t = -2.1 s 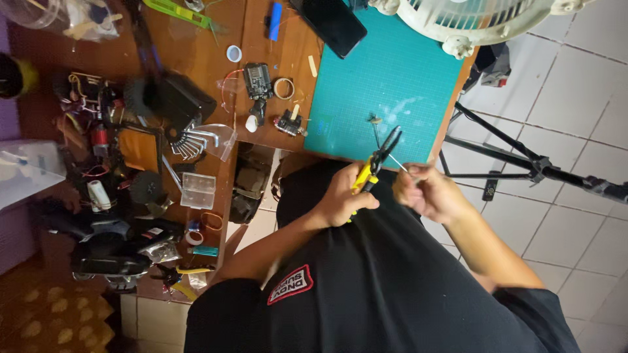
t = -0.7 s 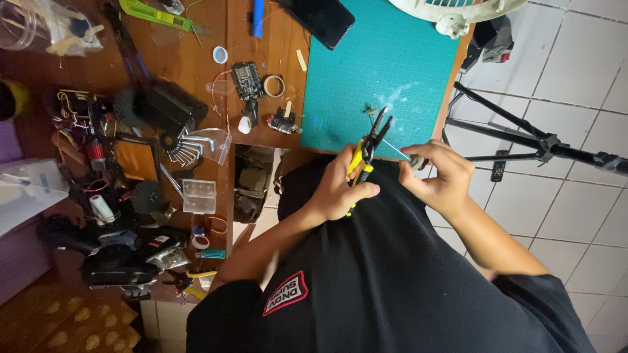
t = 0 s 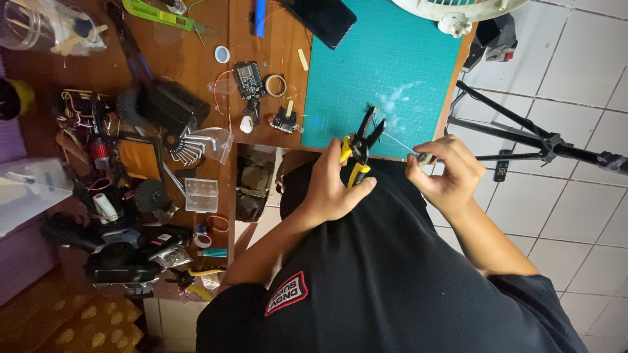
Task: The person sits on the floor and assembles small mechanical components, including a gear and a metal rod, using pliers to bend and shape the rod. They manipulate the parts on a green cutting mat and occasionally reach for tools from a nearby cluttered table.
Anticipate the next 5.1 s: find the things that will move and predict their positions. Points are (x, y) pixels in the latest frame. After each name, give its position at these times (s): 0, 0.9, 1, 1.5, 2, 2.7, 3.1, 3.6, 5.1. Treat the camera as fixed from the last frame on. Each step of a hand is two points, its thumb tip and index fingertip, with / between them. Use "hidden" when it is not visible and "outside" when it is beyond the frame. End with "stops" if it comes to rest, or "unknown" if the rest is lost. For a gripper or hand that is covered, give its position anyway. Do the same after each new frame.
yellow-handled wire stripper: (359, 147) (351, 141) (345, 137) (337, 137) (337, 136) (335, 132) (345, 125) (352, 121) (345, 114)
small gear on a metal rod: (424, 158) (419, 142) (418, 127) (393, 107) (389, 107) (380, 108) (380, 108) (380, 108) hidden
left hand: (374, 181)/(354, 153) (370, 168)/(350, 149) (365, 165)/(345, 148) (356, 164)/(338, 142) (355, 163)/(336, 139) (353, 161)/(335, 141) (358, 153)/(343, 144) (366, 151)/(341, 129) (368, 147)/(327, 122)
right hand: (411, 151)/(420, 147) (409, 141)/(416, 125) (409, 130)/(413, 115) (391, 113)/(391, 98) (388, 113)/(391, 99) (400, 130)/(402, 114) (420, 209)/(420, 191) (414, 205)/(419, 183) (387, 110)/(388, 96)

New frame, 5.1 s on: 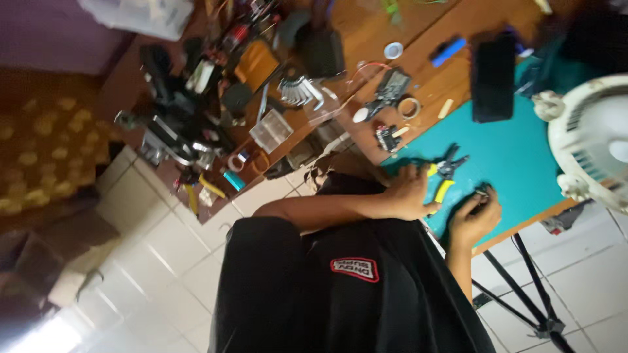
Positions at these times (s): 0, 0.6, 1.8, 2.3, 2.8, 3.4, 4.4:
yellow-handled wire stripper: (446, 170) (431, 163) stops
left hand: (439, 207)/(425, 163) (419, 221)/(432, 193) (354, 254)/(356, 246) (315, 204)/(315, 194) (222, 202)/(219, 203) (290, 155)/(286, 153) (290, 156)/(288, 154)
right hand: (478, 195)/(490, 187) (477, 197)/(490, 193) (465, 197)/(486, 191) unknown

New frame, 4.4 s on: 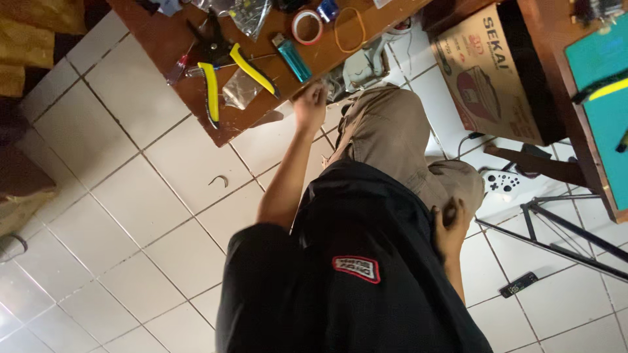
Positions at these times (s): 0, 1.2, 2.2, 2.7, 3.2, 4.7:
round off-white plastic gear: hidden (477, 185) (567, 247) (517, 233) (512, 246) (507, 251)
small dark plastic part: hidden (453, 179) (332, 76) hidden hidden hidden
left hand: (327, 84)/(323, 82) (443, 177)/(440, 175) (351, 79)/(348, 67) (488, 229)/(516, 212) (492, 248)/(520, 234) (488, 255)/(519, 243)
right hand: (436, 207)/(452, 194) (485, 195)/(480, 188) (538, 250)/(608, 267) (507, 246)/(565, 262) (497, 251)/(556, 272) (503, 260)/(525, 267)

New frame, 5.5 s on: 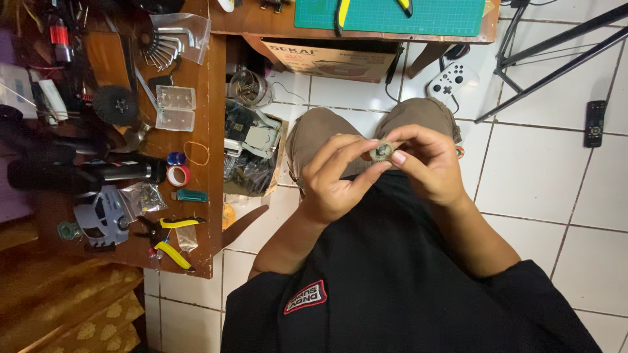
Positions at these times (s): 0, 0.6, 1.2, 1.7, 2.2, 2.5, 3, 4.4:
round off-white plastic gear: (382, 151) (385, 144) (379, 144) (375, 144) (369, 122) (367, 69) (370, 54) (386, 65)
left hand: (385, 162)/(373, 139) (384, 169)/(371, 148) (385, 165)/(366, 138) (380, 158)/(367, 131) (372, 121)/(360, 97) (370, 64)/(363, 43) (372, 38)/(364, 27) (375, 56)/(384, 45)
right hand: (397, 156)/(389, 140) (400, 135)/(393, 130) (396, 144)/(395, 133) (390, 149)/(394, 139) (382, 125)/(384, 114) (416, 25)/(421, 10) outside outside

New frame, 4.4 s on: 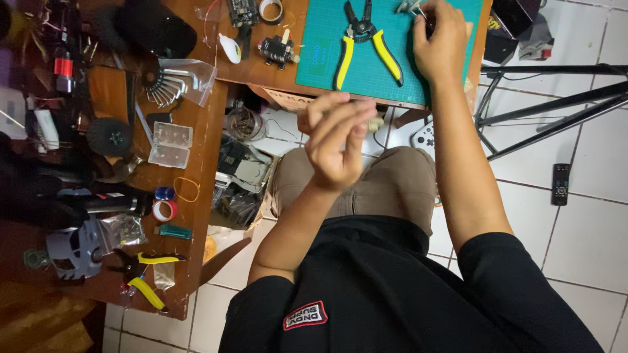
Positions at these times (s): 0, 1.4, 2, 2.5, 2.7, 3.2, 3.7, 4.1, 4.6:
small gear on a metal rod: (404, 6) (408, 1) outside outside outside outside stops
small gear on a metal rod: hidden (409, 25) (406, 39) stops
round off-white plastic gear: (374, 124) (376, 134) (378, 83) (381, 81) (371, 86) stops
left hand: (364, 120)/(373, 110) (366, 122)/(379, 128) (375, 82)/(372, 81) (380, 84)/(375, 75) (374, 103)/(369, 90) (324, 183)/(307, 167) stops
right hand: (420, 21)/(422, 13) (423, 25)/(418, 19) (444, 12)/(450, 2) (447, 10)/outside (446, 11)/outside (441, 8)/(443, 5) (437, 10)/(437, 7) stops

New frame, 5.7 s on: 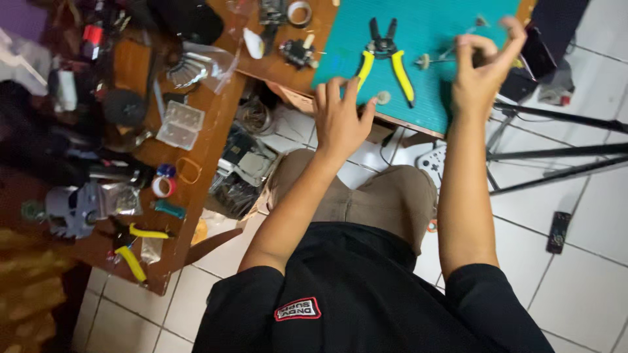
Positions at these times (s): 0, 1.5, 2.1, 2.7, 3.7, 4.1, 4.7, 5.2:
yellow-handled wire stripper: (383, 48) (267, 206) (307, 204) (341, 181) (340, 177) (346, 180) (346, 183) (344, 185)
small gear on a metal rod: (480, 22) hidden hidden hidden (355, 181) (359, 179) (357, 183) (355, 184)
Sekai cardboard box: (299, 102) (330, 111) (336, 142) (344, 154) stops
left hand: (375, 100)/(361, 80) (288, 230)/(282, 209) (318, 222)/(309, 200) (342, 200)/(329, 173) (339, 196)/(329, 172) (345, 205)/(338, 188) (342, 209)/(344, 185) (342, 212)/(346, 185)
right hand: (460, 43)/(502, 22) (342, 136)/(347, 126) (353, 179)/(350, 174) (364, 166)/(354, 177) (359, 175)/(361, 190) (360, 178)/(360, 187) (358, 182)/(360, 192) (360, 186)/(361, 197)

